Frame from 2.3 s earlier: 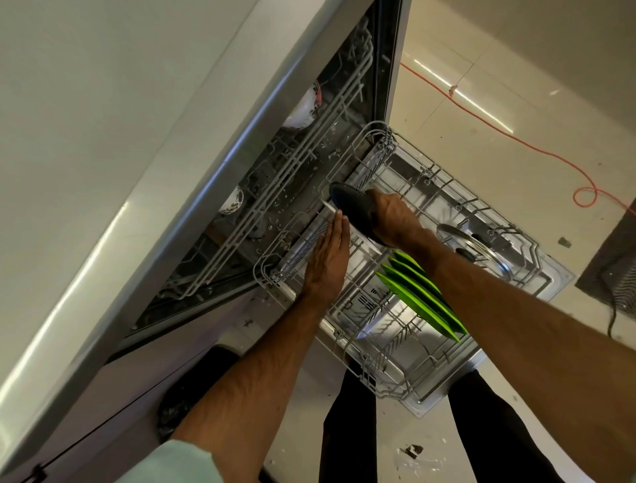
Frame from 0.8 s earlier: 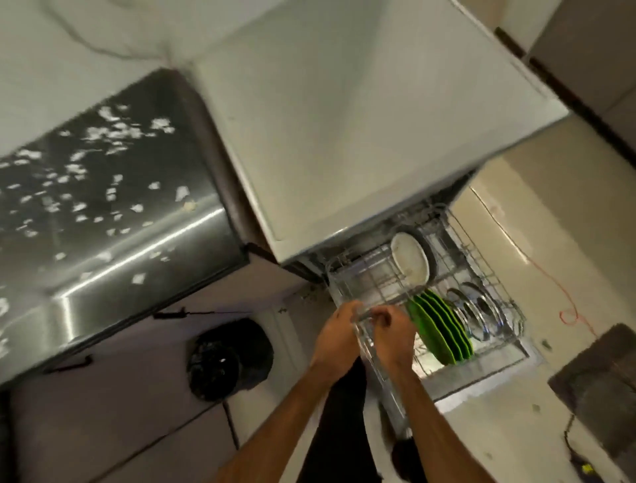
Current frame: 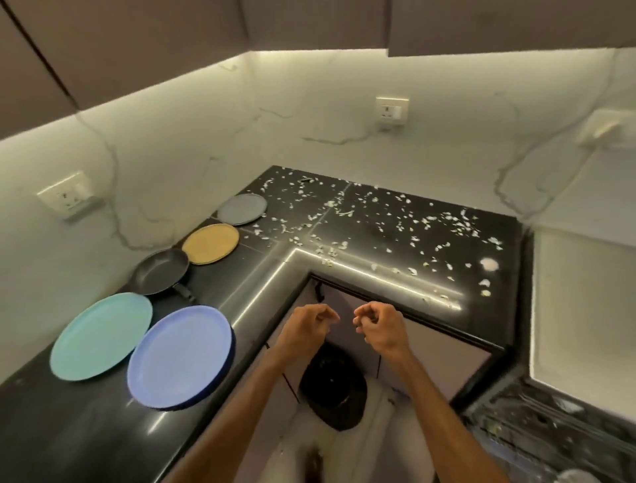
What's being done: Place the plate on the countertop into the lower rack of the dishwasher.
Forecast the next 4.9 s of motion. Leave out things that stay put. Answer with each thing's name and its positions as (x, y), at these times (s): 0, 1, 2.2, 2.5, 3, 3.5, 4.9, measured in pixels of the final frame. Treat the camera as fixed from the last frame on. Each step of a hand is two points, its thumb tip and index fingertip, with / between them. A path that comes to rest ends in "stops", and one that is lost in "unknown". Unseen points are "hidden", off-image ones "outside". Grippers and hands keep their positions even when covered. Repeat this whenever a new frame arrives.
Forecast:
grey speckled plate: (241, 209) (241, 209) (241, 209) (242, 206) (246, 202) (300, 195) outside
tan speckled plate: (210, 244) (210, 244) (210, 244) (230, 247) (236, 239) (235, 199) outside
left hand: (322, 325)/(337, 321) (248, 270)/(254, 271) (227, 249)/(228, 246) (206, 259)/(202, 251) (212, 248)/(209, 241) (229, 197)/(230, 197) outside
right hand: (366, 323)/(355, 319) (278, 266)/(273, 263) (265, 233)/(260, 233) (249, 216)/(253, 218) (255, 202)/(257, 207) (305, 205)/(312, 201) outside

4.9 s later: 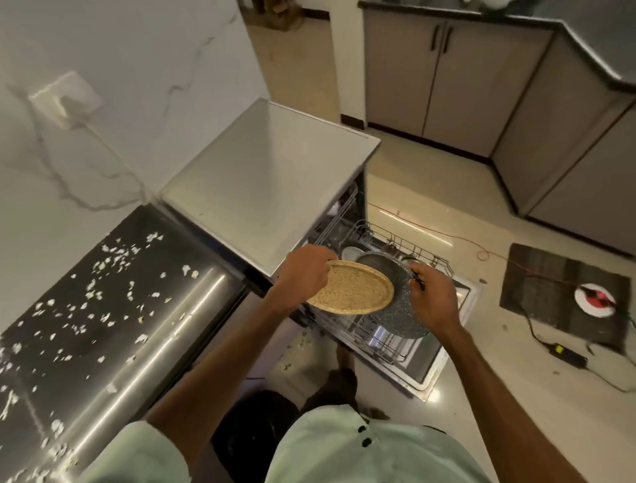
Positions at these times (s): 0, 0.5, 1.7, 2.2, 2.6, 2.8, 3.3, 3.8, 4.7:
grey speckled plate: (399, 297) (401, 251) (370, 243) (366, 248) (368, 246) (368, 246) (361, 251) stops
tan speckled plate: (350, 288) (369, 249) (359, 260) (359, 262) (360, 262) (360, 262) (360, 267) (375, 264) (374, 235)
left hand: (329, 263)/(336, 258) (360, 244)/(363, 242) (359, 256)/(362, 251) (362, 257)/(363, 255) (364, 256)/(366, 251) (364, 254)/(366, 250) (364, 254)/(366, 254) (369, 253)/(368, 252) (355, 263)/(361, 240)
right hand: (417, 285)/(408, 270) (413, 252)/(415, 244) (380, 238)/(379, 231) (376, 241)/(376, 232) (379, 239)/(378, 232) (380, 240)/(379, 231) (371, 237)/(371, 234) (386, 256)/(383, 257) (383, 232)/(382, 229)

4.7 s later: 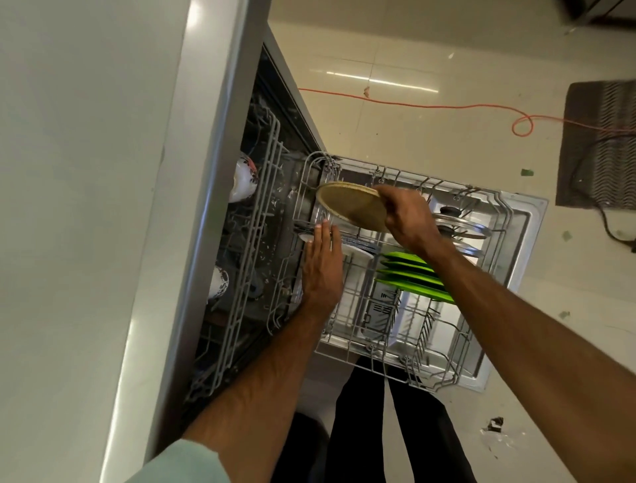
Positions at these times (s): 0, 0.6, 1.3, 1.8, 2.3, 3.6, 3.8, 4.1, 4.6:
tan speckled plate: (356, 206) (348, 216) (341, 212) (341, 212) (341, 212) hidden hidden hidden hidden
left hand: (334, 271)/(331, 222) (330, 274)/(327, 225) (323, 297)/(306, 253) (304, 460)/(287, 412) outside outside outside outside outside
right hand: (378, 209)/(370, 194) (368, 218)/(359, 197) (381, 261)/(372, 258) (376, 417)/(356, 408) outside outside outside outside outside

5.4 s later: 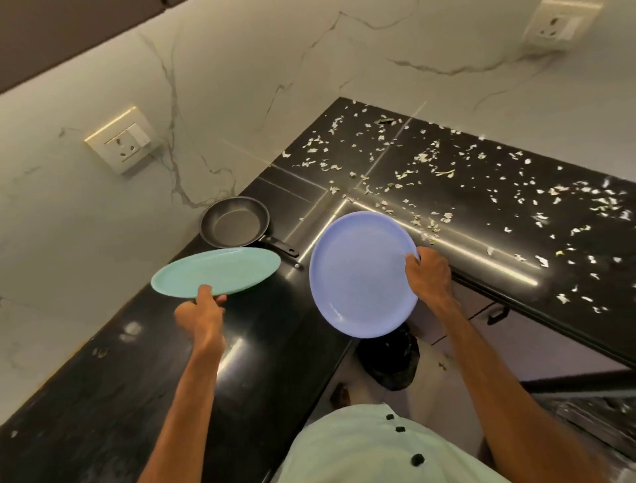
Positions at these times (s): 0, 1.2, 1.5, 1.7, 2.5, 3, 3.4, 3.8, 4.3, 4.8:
large lavender plate: (365, 274) outside outside outside outside outside outside outside outside outside
large turquoise plate: (216, 272) outside outside outside outside outside outside outside outside outside
left hand: (205, 287)/(209, 291) outside outside outside outside outside outside outside outside outside
right hand: (413, 258)/(416, 270) outside outside outside outside outside outside outside outside outside

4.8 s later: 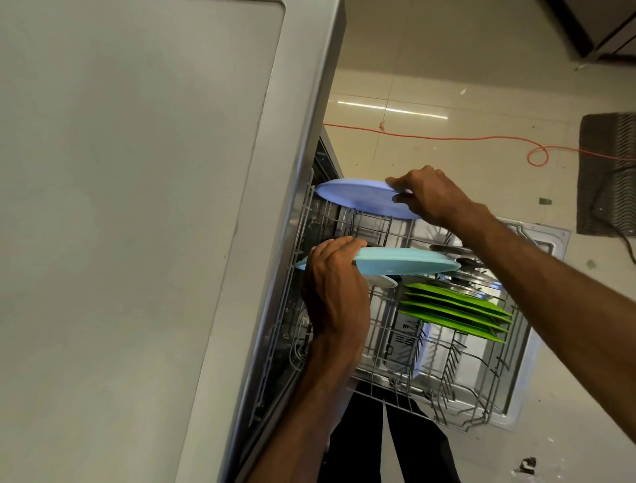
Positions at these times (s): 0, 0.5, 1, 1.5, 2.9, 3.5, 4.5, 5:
large lavender plate: (369, 198) (371, 203) (377, 214) stops
large turquoise plate: (379, 262) (381, 264) (390, 255) (427, 222) (376, 218) (375, 229) (382, 230) (383, 230)
left hand: (348, 262)/(357, 242) (359, 261)/(360, 239) (363, 246)/(372, 222) (363, 233)/(345, 210) (334, 207)/(335, 204) (339, 210)/(333, 212) (347, 220)/(336, 217) (347, 221)/(337, 218)
right hand: (399, 196)/(393, 177) (398, 208)/(394, 193) (415, 198)/(411, 191) (489, 227)/(464, 198) (419, 226)/(414, 215) (418, 242)/(416, 240) (375, 271)/(379, 248) (373, 256)/(378, 254)

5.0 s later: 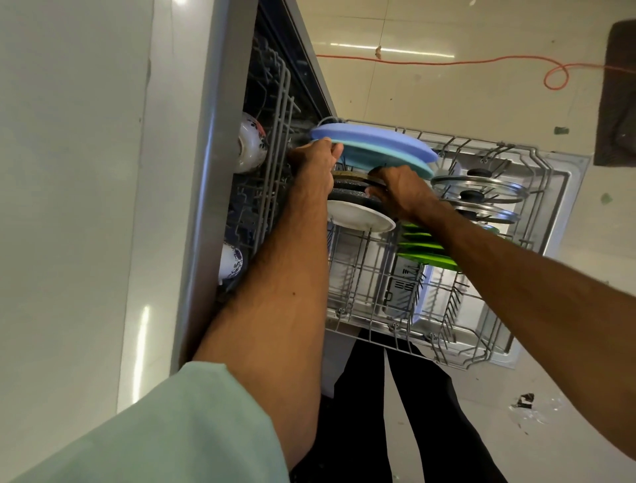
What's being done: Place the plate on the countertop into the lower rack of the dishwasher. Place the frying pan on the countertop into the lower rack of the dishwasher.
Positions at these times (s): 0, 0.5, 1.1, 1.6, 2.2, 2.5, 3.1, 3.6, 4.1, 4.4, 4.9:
small white plate: (358, 216) (358, 216) (348, 213) (395, 157) (357, 163) (352, 164) (357, 169) (357, 169) (357, 169) hidden hidden
large turquoise plate: (378, 157) (373, 157) (375, 162) (345, 152) (360, 156) (360, 156) (360, 156) (360, 156) (360, 156) (360, 156) hidden
left hand: (335, 148)/(324, 147) (332, 150)/(324, 150) (330, 152)/(325, 154) (328, 142)/(328, 153) (336, 156)/(324, 146) (331, 158)/(324, 146) (330, 182)/(324, 158) (339, 315)/(344, 284) outside outside outside
right hand: (367, 190)/(373, 188) (374, 188)/(374, 171) (367, 211)/(369, 210) (441, 158)/(441, 151) (385, 161)/(383, 155) (381, 160)/(373, 154) (404, 211)/(398, 194) (396, 308)/(380, 291) outside outside outside

